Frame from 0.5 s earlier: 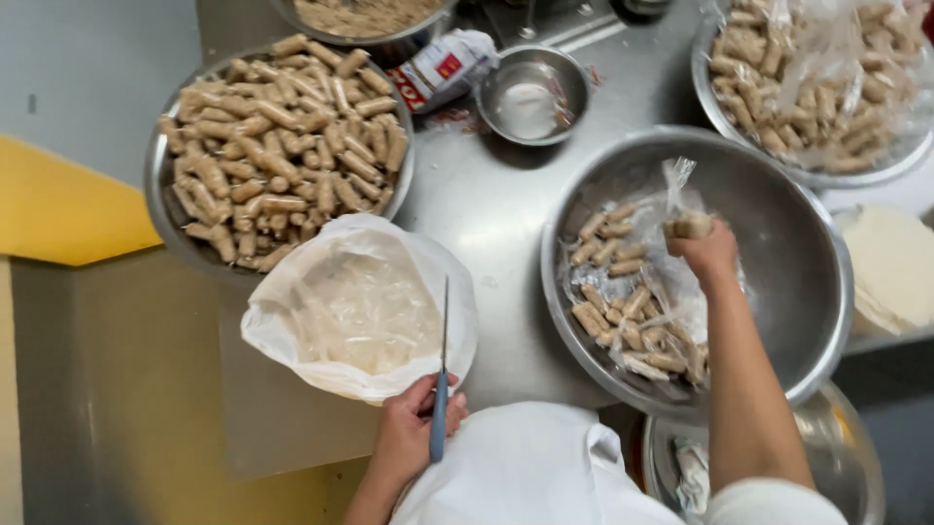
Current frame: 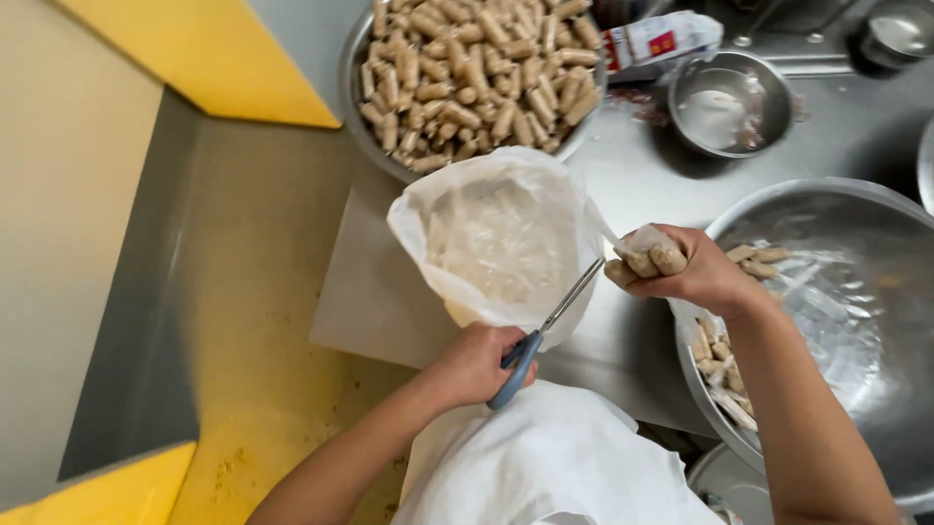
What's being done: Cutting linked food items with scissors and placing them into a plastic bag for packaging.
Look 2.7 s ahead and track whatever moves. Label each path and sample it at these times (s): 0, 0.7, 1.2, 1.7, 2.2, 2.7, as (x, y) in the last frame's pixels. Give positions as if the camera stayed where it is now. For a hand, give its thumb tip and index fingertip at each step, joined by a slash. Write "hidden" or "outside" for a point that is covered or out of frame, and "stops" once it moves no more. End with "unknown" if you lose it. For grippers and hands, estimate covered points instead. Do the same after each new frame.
blue-handled scissors: (539, 335) (481, 324) (493, 337) (493, 341) (495, 341) (474, 306)
bunch of sausage links in plastic casing: (647, 260) (564, 246) (558, 255) (556, 266) (572, 259) (552, 293)
left hand: (538, 376)/(528, 360) (490, 373)/(491, 358) (494, 370)/(500, 378) (500, 374)/(503, 382) (493, 382)/(489, 376) (480, 354)/(481, 344)
right hand: (630, 298)/(625, 258) (574, 248)/(568, 218) (566, 246)/(560, 228) (563, 259)/(554, 241) (562, 288)/(566, 254) (553, 321)/(549, 297)

